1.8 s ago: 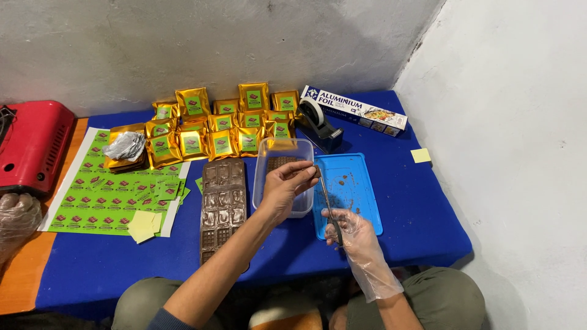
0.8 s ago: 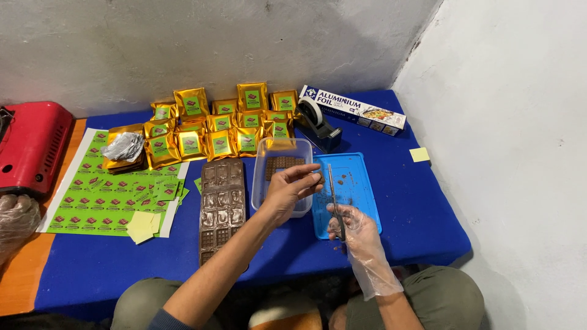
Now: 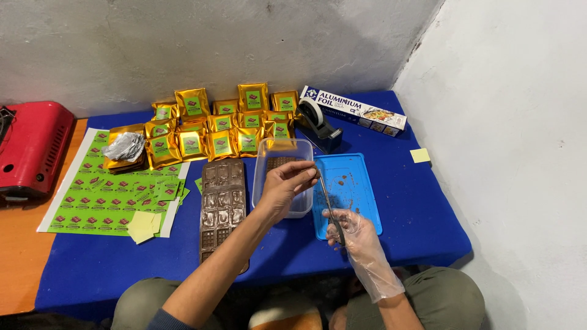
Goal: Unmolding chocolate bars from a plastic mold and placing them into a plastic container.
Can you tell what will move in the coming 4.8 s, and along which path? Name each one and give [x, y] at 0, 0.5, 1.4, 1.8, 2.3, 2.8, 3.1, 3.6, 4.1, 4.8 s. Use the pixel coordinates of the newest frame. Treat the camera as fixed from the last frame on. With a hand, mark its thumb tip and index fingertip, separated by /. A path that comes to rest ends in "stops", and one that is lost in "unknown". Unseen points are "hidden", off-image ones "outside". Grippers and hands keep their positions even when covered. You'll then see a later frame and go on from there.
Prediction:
left hand: [315, 172]/[313, 164] [318, 176]/[316, 167] [312, 168]/[309, 161] [313, 169]/[307, 160] [313, 169]/[307, 161] [314, 170]/[309, 163] [318, 175]/[313, 168] [323, 181]/[318, 173] [313, 169]/[309, 162] [308, 167]/[303, 165]

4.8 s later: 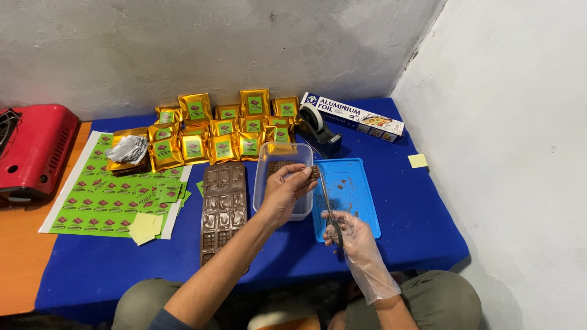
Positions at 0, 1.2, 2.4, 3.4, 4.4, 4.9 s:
left hand: [309, 171]/[303, 169] [312, 173]/[306, 171] [315, 178]/[312, 176] [308, 171]/[309, 164] [315, 176]/[313, 167] [318, 180]/[317, 171]

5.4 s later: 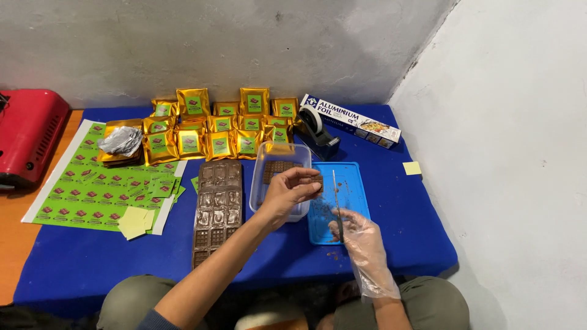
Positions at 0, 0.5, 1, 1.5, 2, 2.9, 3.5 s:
black-handled scissors: [338, 207] [345, 212] [338, 215] [332, 220] [324, 226] stops
small chocolate bar: [313, 182] [270, 170] [260, 168] [262, 171] [286, 176] [287, 176] hidden
left hand: [319, 186]/[319, 175] [277, 171]/[278, 161] [269, 170]/[269, 158] [266, 174]/[263, 162] [245, 161]/[240, 149] [239, 162]/[236, 150] [225, 166]/[221, 155]
right hand: [332, 223]/[333, 211] [352, 228]/[352, 210] [357, 246]/[345, 226] [256, 175]/[261, 164] [278, 178]/[281, 168] [282, 179]/[287, 170] [276, 169]/[281, 161]

